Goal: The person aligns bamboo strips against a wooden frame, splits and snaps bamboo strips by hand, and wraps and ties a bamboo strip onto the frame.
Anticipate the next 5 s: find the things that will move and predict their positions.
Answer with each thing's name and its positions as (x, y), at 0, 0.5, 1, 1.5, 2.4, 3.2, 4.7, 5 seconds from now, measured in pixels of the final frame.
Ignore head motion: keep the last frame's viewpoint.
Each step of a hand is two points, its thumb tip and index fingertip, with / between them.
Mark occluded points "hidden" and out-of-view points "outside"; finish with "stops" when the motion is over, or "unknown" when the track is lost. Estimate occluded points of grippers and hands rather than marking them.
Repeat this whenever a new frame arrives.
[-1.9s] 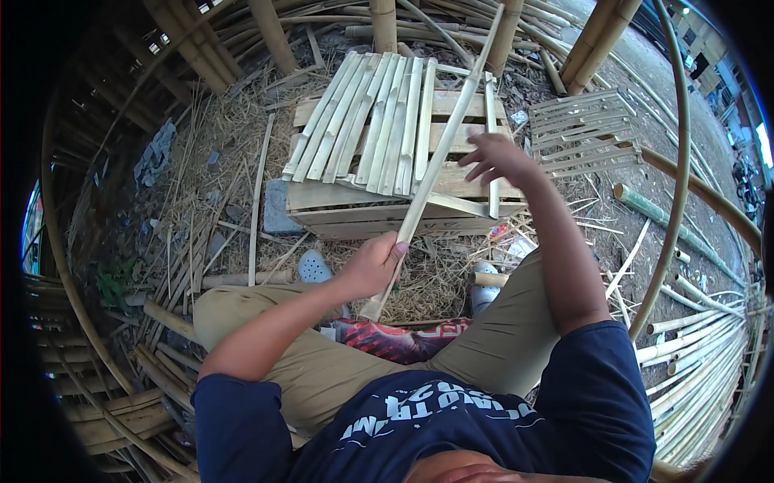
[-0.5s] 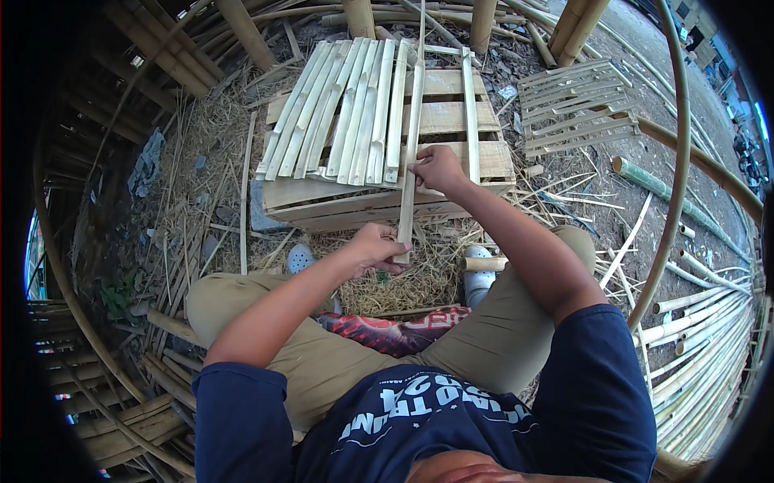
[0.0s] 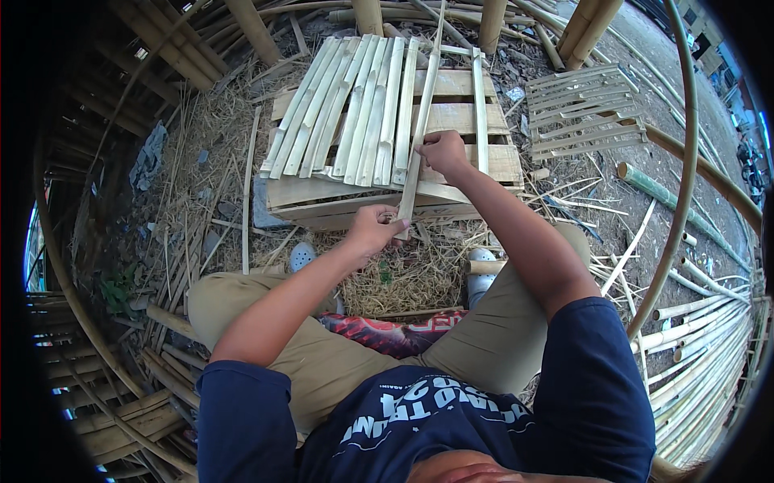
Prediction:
long split bamboo strip: (422, 123) (421, 116) (419, 111) (419, 107) (421, 104) (560, 59) (402, 136) (406, 145)
left hand: (407, 223)/(400, 216) (410, 209)/(406, 200) (409, 203)/(407, 213) (411, 201)/(407, 212) (414, 204)/(405, 212) (316, 119)/(314, 102) (378, 143)/(341, 142) (385, 131)/(359, 146)
right hand: (415, 150)/(424, 144) (416, 134)/(424, 128) (417, 127)/(425, 122) (416, 127)/(422, 124) (423, 123)/(421, 124) (604, 137)/(603, 123) (447, 142)/(450, 139) (441, 153)/(449, 152)

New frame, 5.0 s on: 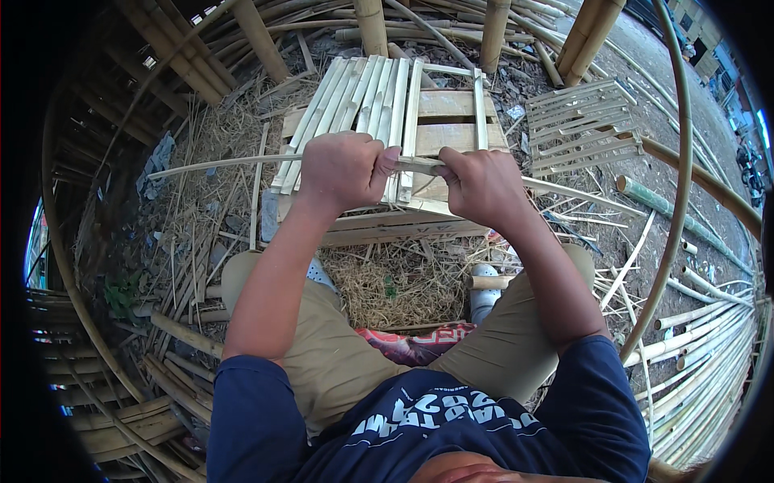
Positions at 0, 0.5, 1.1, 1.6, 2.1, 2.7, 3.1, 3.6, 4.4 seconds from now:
long split bamboo strip: (415, 164) (427, 176) (426, 168) (426, 192) (438, 212) (400, 200) (396, 187) (402, 168) (403, 150)
left hand: (397, 151)/(372, 164) (408, 152)/(377, 177) (388, 157)/(348, 190) (389, 176)/(360, 201) (398, 221)/(373, 241) (347, 212)/(315, 224) (359, 203)/(335, 211) (361, 189)/(334, 199) (354, 170)/(330, 185)
right hand: (447, 171)/(455, 171) (442, 188)/(473, 186) (443, 177)/(466, 163) (440, 205)/(481, 195) (453, 218)/(491, 201) (442, 207)/(471, 195) (446, 187)/(482, 178) (448, 171)/(484, 167) (442, 157)/(483, 161)

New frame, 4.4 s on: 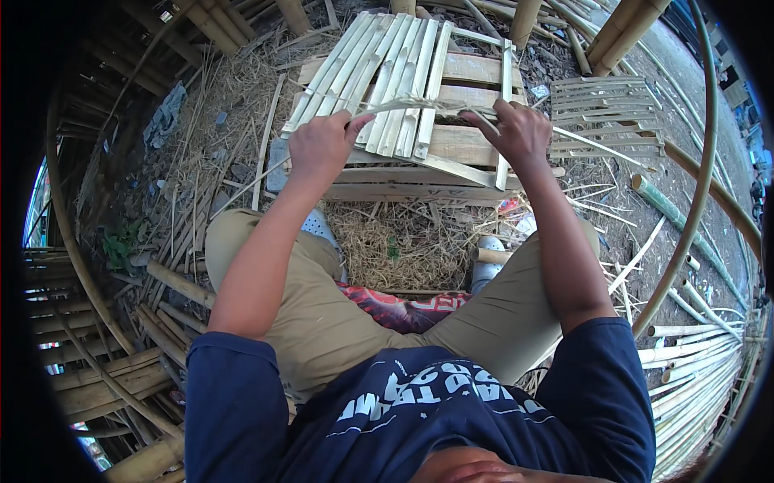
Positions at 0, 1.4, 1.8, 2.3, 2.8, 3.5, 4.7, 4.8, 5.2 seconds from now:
long split bamboo strip: (423, 104) (387, 153) (369, 168) (381, 177) (385, 197) (281, 91) (266, 232) (281, 224) (275, 239)
right hand: (463, 116)/(505, 126) (388, 169)/(392, 210) (380, 189)/(382, 215) (334, 51)/(354, 78) (341, 54)/(364, 75) (284, 100)/(311, 98) (128, 233)/(164, 232) (136, 230)/(170, 229) (137, 293)/(164, 277)

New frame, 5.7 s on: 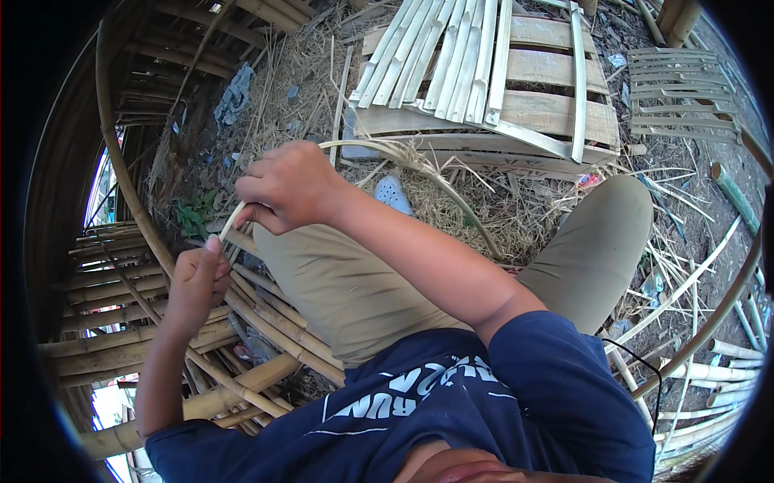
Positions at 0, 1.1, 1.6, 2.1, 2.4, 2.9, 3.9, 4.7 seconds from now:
long split bamboo strip: (381, 147) (418, 127) (423, 117) (436, 114) (438, 123) (440, 118) (427, 113) (439, 111)
left hand: (212, 234)/(212, 280) (364, 243)/(373, 267) (360, 222)/(367, 245) (346, 142)/(335, 105) (400, 104)/(401, 91) (402, 111)/(411, 96) (376, 84)/(451, 67) (400, 102)/(407, 135)
right hand: (246, 220)/(266, 195) (377, 213)/(377, 200) (427, 129)/(434, 119) (442, 142)/(451, 133) (442, 143)/(453, 141) (443, 141)/(452, 134) (430, 149)/(435, 109) (444, 136)/(452, 135)

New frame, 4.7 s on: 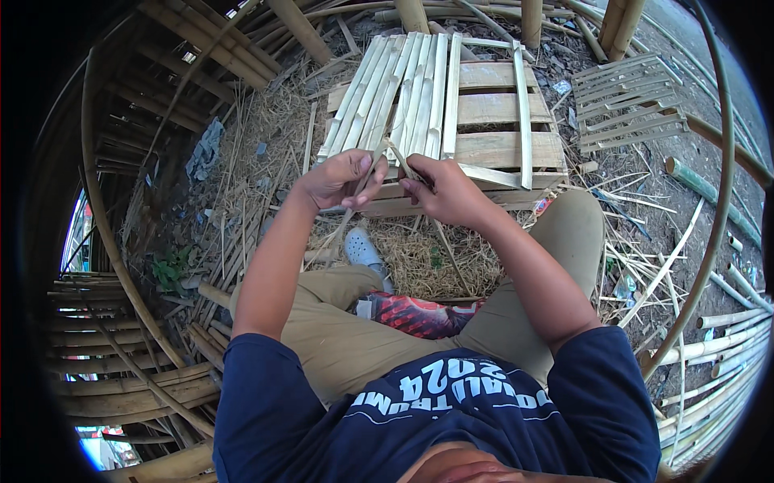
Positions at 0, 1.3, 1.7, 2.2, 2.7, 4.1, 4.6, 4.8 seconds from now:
long split bamboo strip: (400, 161) (388, 205) (388, 204) (394, 181) (412, 164) (403, 164) (416, 155) (414, 160)
left hand: (367, 155)/(374, 184) (357, 200)/(358, 249) (366, 217)/(344, 238) (363, 188)/(357, 183) (392, 168)/(379, 152) (382, 157)/(380, 136) (381, 151)/(390, 131) (372, 144)/(384, 131)
right hand: (406, 182)/(413, 180) (401, 222)/(393, 217) (398, 224)/(388, 219) (405, 199)/(397, 196) (417, 185)/(418, 181) (407, 186)/(410, 166) (417, 178)/(420, 160) (416, 178)/(418, 164)

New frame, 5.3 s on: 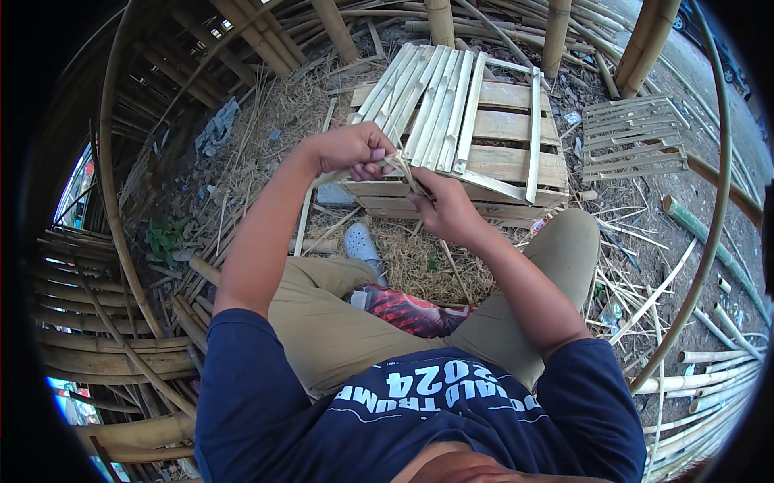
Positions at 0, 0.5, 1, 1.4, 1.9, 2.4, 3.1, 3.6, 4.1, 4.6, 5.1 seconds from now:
long split bamboo strip: (409, 176) (401, 177) (278, 136) (250, 132) (278, 101) (358, 127) (374, 161) (403, 170) (412, 181) (403, 193) (330, 247)
left hand: (388, 165)/(383, 176) (372, 144)/(370, 180) (196, 93)/(226, 125) (140, 134)/(163, 129) (154, 133)/(189, 112) (291, 136)/(291, 115) (326, 160)/(307, 177) (362, 158)/(339, 179) (376, 166)/(350, 191) (372, 188)/(345, 192) (303, 229)/(272, 248)
right hand: (415, 197)/(411, 179) (400, 208)/(407, 172) (418, 208)/(419, 172) (411, 202)/(414, 185) (472, 165)/(481, 147) (490, 165)/(505, 146) (453, 160)/(467, 154) (469, 168)/(505, 173) (473, 174)/(518, 179) (457, 195)/(495, 201) (391, 254)/(410, 245)

